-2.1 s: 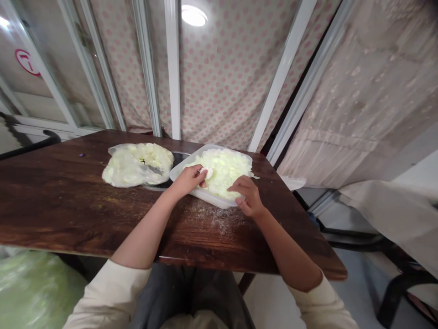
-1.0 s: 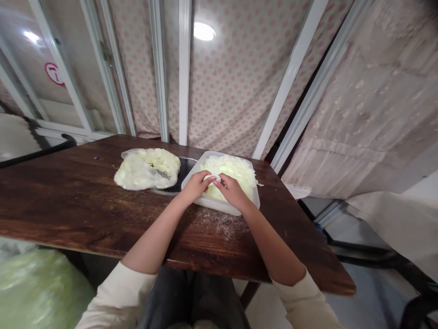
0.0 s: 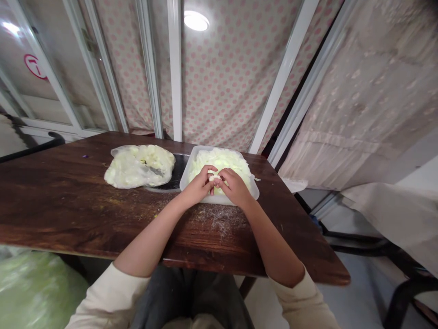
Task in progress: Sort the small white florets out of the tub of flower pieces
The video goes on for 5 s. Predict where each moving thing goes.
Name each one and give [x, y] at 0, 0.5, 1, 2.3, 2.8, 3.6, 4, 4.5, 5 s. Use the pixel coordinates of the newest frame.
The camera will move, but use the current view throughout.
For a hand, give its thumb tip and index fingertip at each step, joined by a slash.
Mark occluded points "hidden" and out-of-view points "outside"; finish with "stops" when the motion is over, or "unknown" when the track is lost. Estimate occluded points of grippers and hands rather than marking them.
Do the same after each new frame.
left hand: [218, 179]/[217, 172] [222, 180]/[217, 177] [221, 183]/[221, 182] [220, 178]/[212, 184] [221, 177]/[219, 180] [220, 176]/[220, 180] [223, 176]/[221, 179] [222, 179]/[221, 181] [220, 176]/[215, 182]
right hand: [216, 179]/[218, 184] [219, 178]/[223, 186] [221, 177]/[222, 186] [219, 173]/[221, 182] [223, 173]/[226, 182] [222, 176]/[223, 185] [225, 171]/[223, 181] [224, 173]/[228, 187] [221, 174]/[220, 180]

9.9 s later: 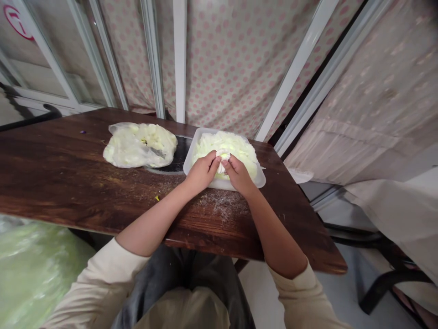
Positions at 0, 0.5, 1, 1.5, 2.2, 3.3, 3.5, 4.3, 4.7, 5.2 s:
left hand: [221, 159]/[214, 166] [219, 158]/[216, 165] [216, 154]/[212, 162] [214, 153]/[211, 161] [217, 155]/[213, 163] [217, 156]/[212, 165] [218, 157]/[213, 166] [218, 157]/[213, 166] [218, 157]/[213, 166] [214, 155]/[210, 164]

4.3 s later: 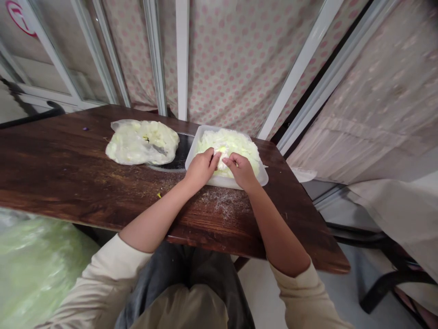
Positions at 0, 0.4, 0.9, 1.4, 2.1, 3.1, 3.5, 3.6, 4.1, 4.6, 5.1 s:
white flower head: [222, 158] [221, 158] [220, 159] [212, 153] [208, 151] [208, 158] [213, 161] [212, 160] [213, 161] [207, 156] [211, 158]
left hand: [220, 155]/[215, 163] [220, 155]/[215, 164] [217, 152]/[212, 162] [210, 146]/[204, 155] [204, 155]/[212, 154] [216, 157]/[215, 156] [224, 161]/[222, 165] [222, 162]/[220, 165] [217, 162]/[218, 161] [215, 155]/[213, 157] [219, 157]/[211, 159]
right hand: [223, 159]/[233, 168] [223, 158]/[228, 163] [222, 160]/[227, 164] [226, 158]/[231, 155] [227, 156]/[232, 165] [226, 156]/[227, 158] [225, 157]/[224, 163] [223, 159]/[221, 158] [222, 163]/[226, 168] [221, 162]/[222, 167] [216, 168]/[220, 161]

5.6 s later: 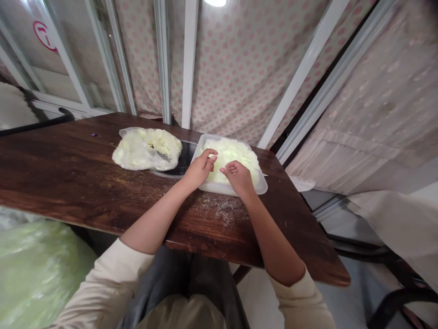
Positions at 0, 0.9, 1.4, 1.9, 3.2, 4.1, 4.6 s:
white flower head: [211, 157] [221, 166] [220, 167] [218, 167] [210, 163] [213, 166] [216, 166]
left hand: [217, 157]/[218, 156] [224, 170]/[227, 165] [225, 169]/[225, 166] [226, 167]/[221, 173] [221, 161]/[213, 170] [224, 165]/[216, 170] [218, 158]/[220, 163]
right hand: [221, 168]/[225, 168] [228, 164]/[227, 168] [228, 163]/[231, 171] [227, 164]/[228, 171] [231, 162]/[234, 173] [230, 164]/[233, 169] [216, 172]/[218, 171]

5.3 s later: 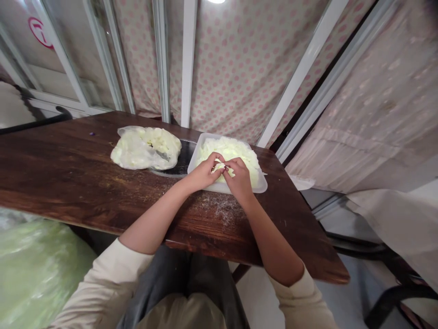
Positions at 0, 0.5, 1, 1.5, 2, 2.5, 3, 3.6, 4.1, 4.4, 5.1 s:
left hand: [223, 170]/[225, 162] [225, 168]/[226, 160] [221, 161]/[223, 164] [222, 166]/[217, 168] [223, 166]/[218, 164] stops
right hand: [224, 170]/[220, 166] [224, 169]/[222, 169] [230, 165]/[230, 165] [223, 166]/[222, 165] [227, 164]/[228, 167] [225, 164]/[232, 171] [226, 164]/[226, 169] [225, 165]/[226, 169] [225, 165]/[225, 166] [224, 165]/[231, 168] [224, 165]/[228, 162]

